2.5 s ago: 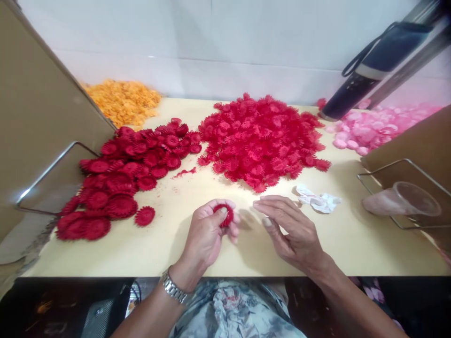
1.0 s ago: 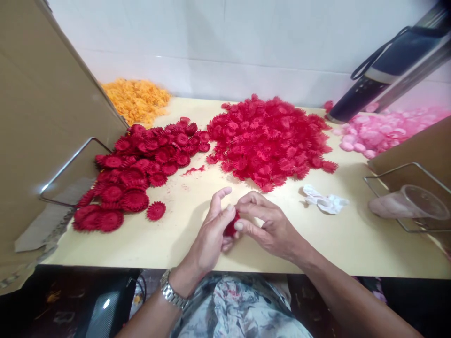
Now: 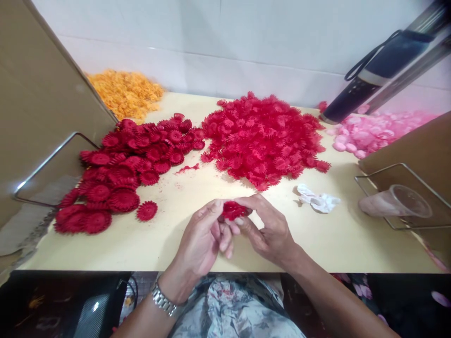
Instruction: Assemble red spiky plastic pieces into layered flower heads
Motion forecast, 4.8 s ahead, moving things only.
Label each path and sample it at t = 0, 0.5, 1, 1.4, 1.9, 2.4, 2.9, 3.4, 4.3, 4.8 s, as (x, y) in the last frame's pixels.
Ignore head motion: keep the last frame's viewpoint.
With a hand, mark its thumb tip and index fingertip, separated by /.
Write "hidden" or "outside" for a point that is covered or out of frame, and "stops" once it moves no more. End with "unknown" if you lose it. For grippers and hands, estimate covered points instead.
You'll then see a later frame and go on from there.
stack of red spiky flower pieces: (235, 210) (235, 224) (236, 218) (235, 224) (233, 220) (236, 223) (233, 232) (234, 222) (229, 230) (237, 237)
left hand: (228, 202)/(232, 215) (236, 227)/(235, 227) (237, 220)/(238, 214) (235, 228)/(239, 217) (234, 219)/(235, 223) (235, 229)/(237, 216) (234, 232)/(239, 233) (236, 228)/(233, 214) (236, 223)/(235, 230) (233, 240)/(233, 234)
right hand: (240, 219)/(235, 207) (238, 228)/(239, 234) (240, 224)/(242, 230) (236, 233)/(237, 230) (235, 223)/(235, 228) (240, 234)/(231, 217) (239, 234)/(236, 236) (240, 228)/(237, 218) (227, 248)/(224, 221) (232, 246)/(236, 241)

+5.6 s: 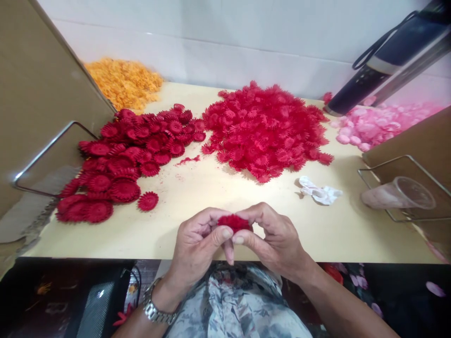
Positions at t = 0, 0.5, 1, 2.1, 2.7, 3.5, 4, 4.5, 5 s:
stack of red spiky flower pieces: (234, 223) (234, 215) (229, 224) (235, 239) (236, 223) (221, 226) (215, 223) (220, 218) (211, 209)
left hand: (233, 229)/(234, 223) (234, 223)/(231, 209) (230, 225)/(236, 228) (238, 227)/(236, 233) (230, 221)/(232, 210) (233, 219)/(233, 223) (226, 207)/(222, 228) (230, 206)/(232, 216) (222, 193)/(223, 206)
right hand: (235, 233)/(236, 226) (233, 230)/(235, 216) (231, 238)/(224, 219) (235, 231)/(230, 232) (239, 220)/(232, 216) (242, 211)/(233, 209) (228, 222)/(231, 216) (240, 200)/(236, 208) (283, 116)/(276, 110)

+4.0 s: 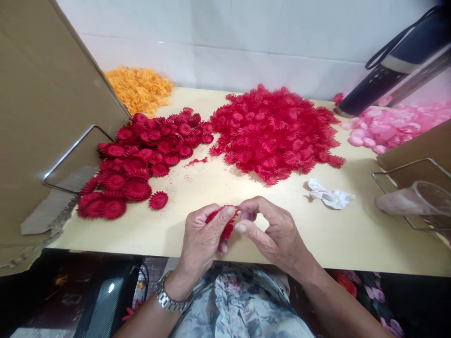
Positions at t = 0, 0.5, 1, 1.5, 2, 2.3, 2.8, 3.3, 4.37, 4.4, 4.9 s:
stack of red spiky flower pieces: (223, 223) (229, 219) (219, 209) (236, 204) (227, 205) (225, 210) (228, 216) (225, 210) (225, 212) (226, 212) (223, 209)
left hand: (234, 207)/(230, 228) (238, 206)/(240, 217) (231, 194)/(231, 207) (239, 181)/(242, 203) (236, 199)/(237, 199) (238, 199)/(234, 209) (233, 192)/(234, 214) (237, 201)/(235, 210) (236, 198)/(233, 213) (236, 198)/(234, 214) (232, 200)/(234, 204)
right hand: (236, 222)/(239, 216) (248, 201)/(244, 209) (292, 119)/(285, 112) (240, 197)/(246, 207) (278, 129)/(289, 141) (254, 178)/(251, 182) (248, 175)/(265, 190) (256, 174)/(252, 170) (244, 191)/(240, 188) (239, 199)/(237, 196) (288, 129)/(286, 123)

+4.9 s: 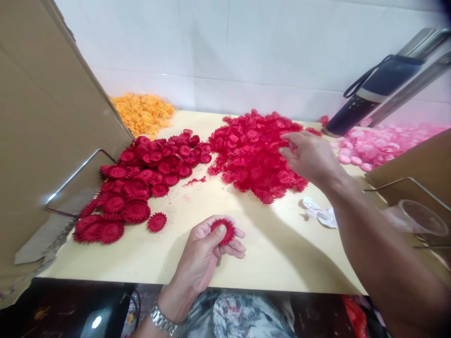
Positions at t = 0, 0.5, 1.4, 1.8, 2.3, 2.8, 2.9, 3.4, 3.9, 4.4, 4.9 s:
stack of red spiky flower pieces: (223, 232) (229, 232) (226, 230) (224, 236) (223, 237) (225, 239) (226, 234) (230, 227) (231, 225) (229, 230) (231, 232)
red spiky flower piece: hidden hidden hidden hidden hidden (249, 192) (275, 154) hidden hidden hidden hidden
left hand: (231, 223)/(233, 226) (234, 217)/(237, 233) (236, 222)/(236, 237) (228, 220)/(235, 231) (234, 224)/(232, 238) (225, 219)/(235, 231) (226, 221)/(236, 226) (226, 217)/(234, 220) (228, 216)/(236, 215) (238, 220)/(236, 233) (237, 223)/(241, 231)
right hand: (282, 153)/(280, 147) (228, 234)/(232, 236) (225, 240)/(230, 235) (254, 195)/(250, 202) (249, 202)/(244, 197) (256, 193)/(263, 207) (275, 166)/(275, 172) (227, 229)/(230, 224) (235, 217)/(226, 220) (250, 219)/(243, 221) (239, 229)/(240, 227)

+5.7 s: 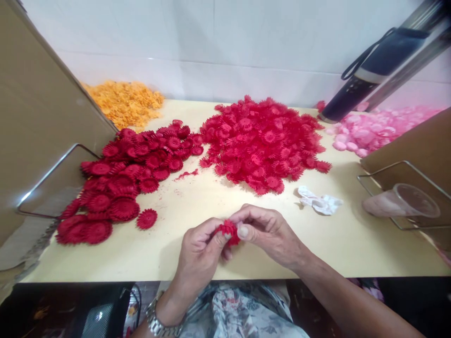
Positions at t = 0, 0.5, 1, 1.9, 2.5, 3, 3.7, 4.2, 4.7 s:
stack of red spiky flower pieces: (228, 233) (230, 240) (233, 237) (219, 233) (224, 234) (222, 232) (230, 228) (224, 230) (217, 224)
left hand: (233, 229)/(235, 241) (232, 238)/(236, 224) (224, 244)/(249, 238) (233, 229)/(232, 225) (228, 219)/(227, 243) (236, 226)/(234, 221) (228, 211)/(238, 226) (235, 219)/(232, 225) (222, 211)/(222, 220)
right hand: (239, 228)/(229, 228) (238, 231)/(241, 238) (239, 224)/(243, 234) (247, 226)/(239, 231) (247, 226)/(242, 231) (246, 228)/(238, 235) (236, 226)/(236, 232) (239, 227)/(235, 229) (271, 180)/(267, 181)

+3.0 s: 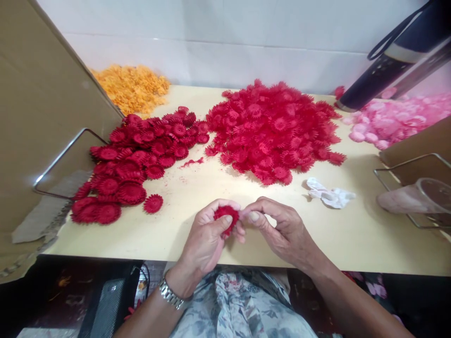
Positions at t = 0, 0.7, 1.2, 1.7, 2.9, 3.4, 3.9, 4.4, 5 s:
stack of red spiky flower pieces: (225, 219) (233, 215) (227, 216) (220, 210) hidden hidden hidden (225, 210) (231, 212)
left hand: (240, 214)/(237, 209) (232, 198)/(242, 213) (239, 206)/(236, 213) (226, 198)/(226, 207) unknown
right hand: (250, 215)/(242, 222) (240, 214)/(240, 219) (243, 214)/(238, 216) (278, 169)/(274, 170) (298, 132)/(283, 131) (253, 102)/(253, 93) (261, 175)/(261, 173) (307, 102)/(301, 102) (250, 202)/(249, 209)

